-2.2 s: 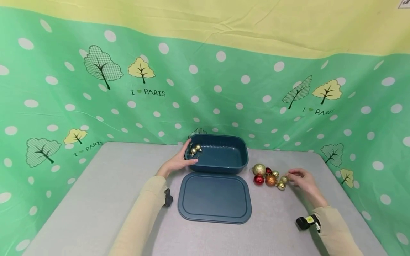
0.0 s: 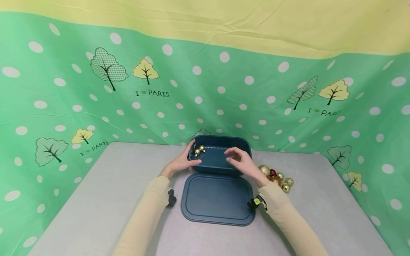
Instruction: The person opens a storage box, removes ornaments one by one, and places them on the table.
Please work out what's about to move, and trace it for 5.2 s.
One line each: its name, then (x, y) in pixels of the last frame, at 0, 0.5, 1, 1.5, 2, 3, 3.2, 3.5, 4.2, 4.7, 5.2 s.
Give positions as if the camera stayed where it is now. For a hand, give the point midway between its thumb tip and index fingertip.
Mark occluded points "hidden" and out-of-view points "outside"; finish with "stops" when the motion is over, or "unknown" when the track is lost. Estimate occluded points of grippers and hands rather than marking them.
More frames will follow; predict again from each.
small gold ball ornament: (197, 151) (197, 151) (197, 151) (197, 151) (196, 157) (213, 153) (221, 155) (233, 165) (268, 178) (288, 186) (298, 186)
right hand: (223, 157) (209, 153) (196, 149) (193, 150) (193, 158) (210, 154) (218, 156) (231, 165) (268, 179) (289, 186) (299, 186)

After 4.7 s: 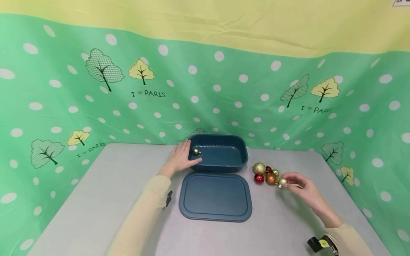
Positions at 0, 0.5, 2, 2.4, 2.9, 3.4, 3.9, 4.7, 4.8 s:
small gold ball ornament: (283, 182) (293, 182) stops
right hand: (284, 182) (294, 182) (295, 180) (296, 175) (280, 171) (257, 165) (235, 156) (210, 151) (208, 150)

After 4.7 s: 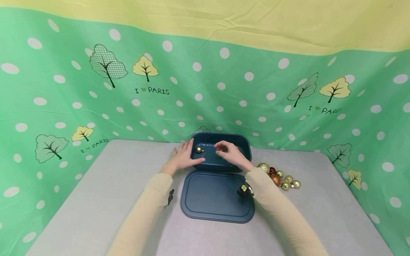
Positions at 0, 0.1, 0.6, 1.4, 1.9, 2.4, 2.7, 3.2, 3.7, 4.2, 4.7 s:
small gold ball ornament: (199, 150) (199, 150) (199, 150) (199, 150) (199, 154) (200, 152) (201, 149) (205, 148) (211, 153) (219, 160) (227, 167)
right hand: (213, 150) (211, 150) (200, 150) (196, 148) (195, 154) (196, 152) (197, 149) (202, 149) (209, 153) (217, 160) (226, 167)

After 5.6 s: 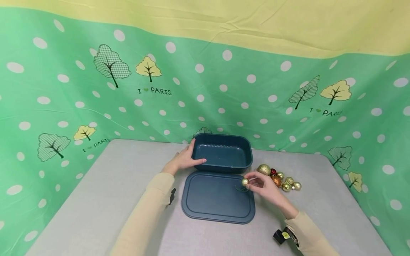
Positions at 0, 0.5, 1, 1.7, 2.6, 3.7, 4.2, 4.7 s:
small gold ball ornament: (245, 182) (253, 189) (272, 186) (297, 176) stops
right hand: (244, 183) (252, 190) (272, 188) (299, 176) (296, 175) (303, 187) (302, 191) unknown

